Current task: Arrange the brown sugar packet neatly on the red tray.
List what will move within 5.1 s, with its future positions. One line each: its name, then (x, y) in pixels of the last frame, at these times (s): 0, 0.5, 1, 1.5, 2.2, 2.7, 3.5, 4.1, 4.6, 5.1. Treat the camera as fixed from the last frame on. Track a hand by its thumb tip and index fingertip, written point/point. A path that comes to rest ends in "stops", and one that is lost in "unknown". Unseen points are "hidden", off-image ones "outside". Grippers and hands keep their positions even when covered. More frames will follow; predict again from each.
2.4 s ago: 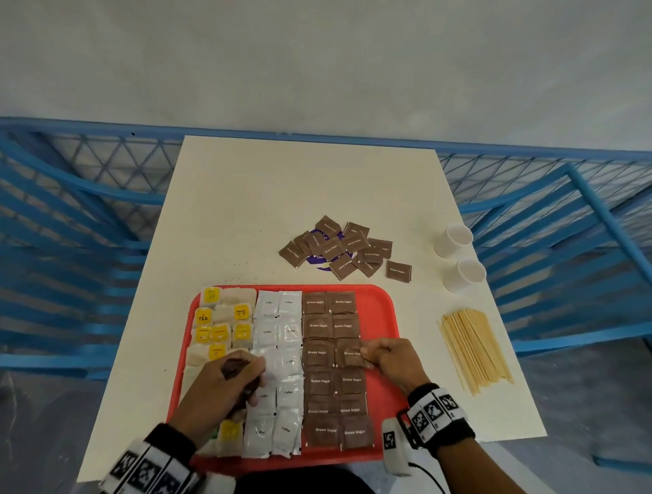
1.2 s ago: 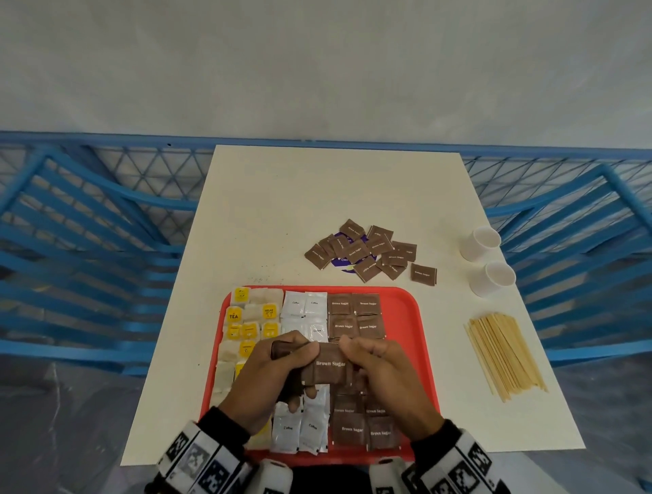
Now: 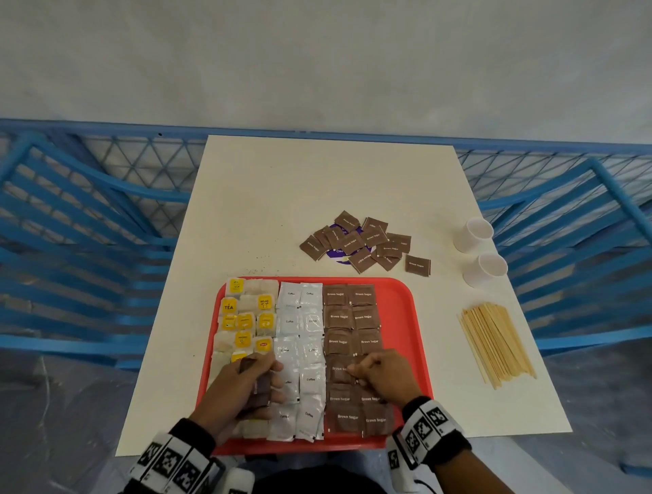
stack of brown sugar packets: (257, 383) (289, 366) (294, 346) (309, 317) (309, 364) (294, 334) (274, 354) (294, 347) hidden hidden
brown sugar packet: hidden (320, 364) (336, 366) (377, 344) (368, 341) stops
brown sugar packet: hidden hidden hidden hidden hidden (331, 350) (354, 392) (345, 398) stops
brown sugar packet: hidden hidden hidden hidden hidden hidden hidden hidden (336, 312) (364, 332)
left hand: (275, 354)/(283, 369) (316, 375)/(320, 369) (322, 346)/(322, 363) (338, 319)/(337, 329) (322, 366)/(330, 358) (324, 339)/(317, 341) (286, 326)/(301, 344) (294, 310)/(323, 313) (322, 316)/(319, 326) (349, 325)/(339, 344)
right hand: (349, 364)/(358, 377) (318, 354)/(322, 359) (337, 338)/(337, 347) (388, 342)/(387, 353) (374, 349)/(389, 364) (335, 336)/(335, 343) (366, 394)/(365, 396) (342, 349)/(354, 362) (352, 313)/(352, 333) (375, 310)/(371, 330)

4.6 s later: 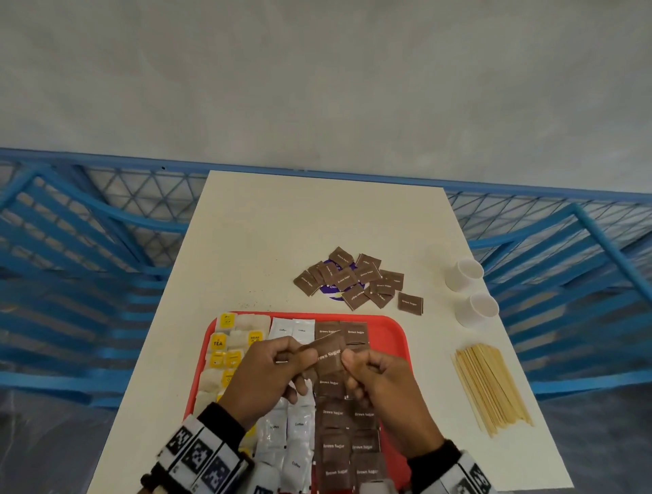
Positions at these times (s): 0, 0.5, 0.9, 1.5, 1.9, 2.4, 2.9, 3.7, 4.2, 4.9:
brown sugar packet: (328, 354) (356, 376) (373, 392) (373, 448) (372, 448) (377, 447) hidden hidden hidden hidden
stack of brown sugar packets: (315, 277) (315, 277) (315, 277) (315, 277) (315, 277) (315, 277) (315, 277) (327, 269) (316, 286) (313, 257)
small bunch of brown sugar packets: (368, 268) (368, 268) (368, 268) (368, 268) (368, 268) (368, 268) (368, 268) (368, 268) (368, 268) (375, 257)
left hand: (314, 357)/(311, 368) (341, 367)/(331, 387) (351, 372)/(349, 393) (342, 454)/(338, 438) (343, 454)/(343, 442) (336, 339)/(324, 345) (311, 270)/(304, 272) (332, 274)/(320, 269) (318, 288)/(313, 280) (320, 259)/(314, 253)
right hand: (344, 355)/(344, 376) (368, 353)/(363, 374) (380, 401)/(382, 415) (380, 445)/(387, 454) (378, 444)/(394, 448) (391, 334)/(401, 343) (375, 286)/(373, 288) (370, 299)/(379, 287) (376, 296)/(385, 290) (372, 268)/(378, 262)

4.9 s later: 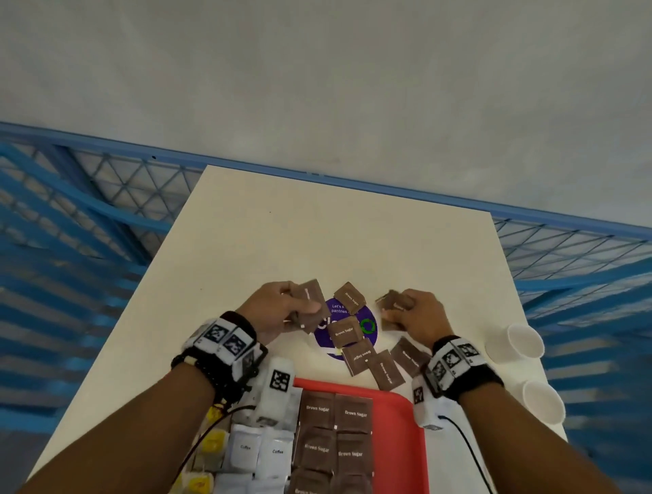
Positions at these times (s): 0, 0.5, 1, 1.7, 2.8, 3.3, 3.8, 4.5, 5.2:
stack of brown sugar packets: (309, 305) (278, 467) outside outside outside outside outside outside outside
small bunch of brown sugar packets: (394, 305) (397, 485) hidden hidden hidden hidden hidden hidden hidden
left hand: (317, 310)/(311, 299) (290, 463)/(320, 421) outside outside outside outside outside outside outside
right hand: (389, 321)/(397, 317) (383, 490)/outside outside outside outside outside outside outside outside

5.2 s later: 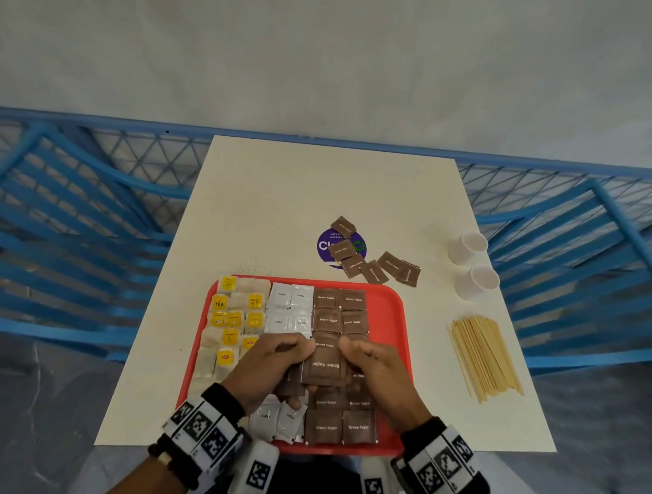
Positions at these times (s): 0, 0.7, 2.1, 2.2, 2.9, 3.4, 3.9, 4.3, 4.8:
stack of brown sugar packets: (291, 379) (297, 359) (279, 331) (283, 327) (314, 359) (327, 379) (284, 391) (290, 348) (294, 360)
brown sugar packet: hidden hidden hidden (291, 308) (338, 331) (361, 317) (353, 298) stops
left hand: (314, 340)/(317, 362) (325, 346)/(317, 357) (284, 326)/(291, 304) (291, 316)/(296, 306) (322, 314)/(336, 344) (333, 340)/(347, 369) (294, 361)/(302, 373) (290, 354)/(300, 330) (320, 333)/(316, 352)
right hand: (341, 338)/(337, 366) (335, 338)/(336, 341) (299, 300)/(307, 316) (293, 316)/(307, 324) (345, 300)/(339, 323) (368, 313)/(371, 331) (360, 293)/(366, 301) (368, 289)/(366, 297) (349, 325)/(345, 350)

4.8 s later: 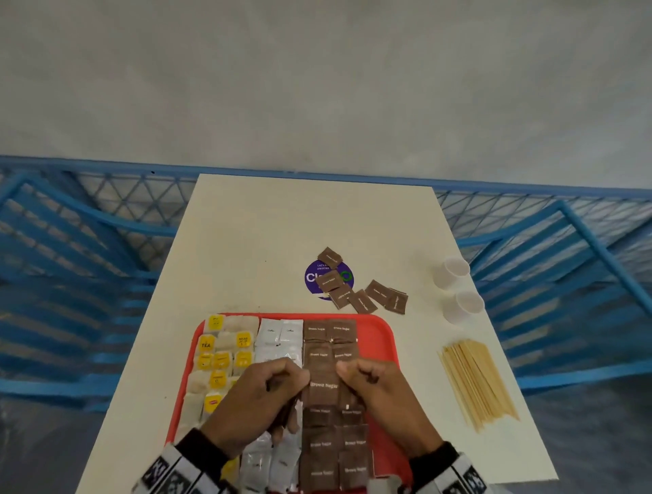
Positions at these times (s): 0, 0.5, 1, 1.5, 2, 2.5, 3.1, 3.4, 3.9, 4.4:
stack of brown sugar packets: (284, 405) (275, 428) (244, 451) hidden hidden hidden hidden hidden hidden hidden
brown sugar packet: (324, 385) (323, 409) (318, 354) stops
brown sugar packet: hidden hidden hidden (288, 412) (307, 404) (315, 389) (349, 353) stops
left hand: (310, 374)/(307, 395) (292, 397)/(293, 417) (253, 431)/(258, 426) (289, 384)/(302, 386) (303, 383)/(291, 408) (304, 374)/(301, 392) (295, 393)/(286, 415) (303, 360)/(292, 381) (308, 308)/(299, 316) (342, 287)/(328, 273)
right hand: (338, 364)/(336, 390) (334, 408)/(340, 422) (329, 344)/(335, 362) (297, 402)/(294, 423) (316, 388)/(316, 391) (322, 390)/(327, 400) (358, 350)/(363, 360) (370, 339)/(374, 346) (376, 290)/(410, 286) (393, 291)/(395, 288)

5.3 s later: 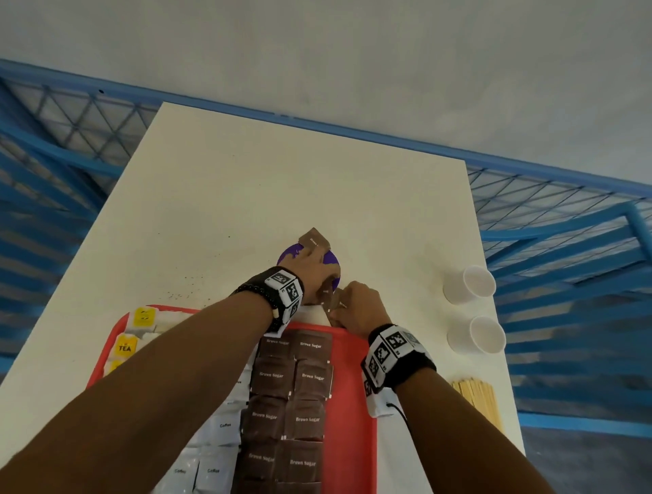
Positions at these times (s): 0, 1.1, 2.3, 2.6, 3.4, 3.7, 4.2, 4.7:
small bunch of brown sugar packets: (335, 304) (355, 289) (303, 241) (273, 273) hidden hidden hidden hidden
stack of brown sugar packets: (318, 290) (257, 318) (164, 389) (171, 386) (201, 488) outside outside outside
brown sugar packet: hidden hidden hidden hidden hidden outside outside (270, 453)
left hand: (321, 297)/(333, 276) (264, 298)/(267, 306) (173, 379)/(182, 347) (169, 375)/(181, 359) (219, 483)/(231, 459) (198, 473)/(225, 465) outside (206, 490)/outside
right hand: (336, 305)/(345, 303) (342, 297)/(360, 288) (295, 254)/(307, 248) (278, 272)/(271, 275) (245, 476)/(244, 456) outside/(243, 489) outside (279, 454)/(276, 473)

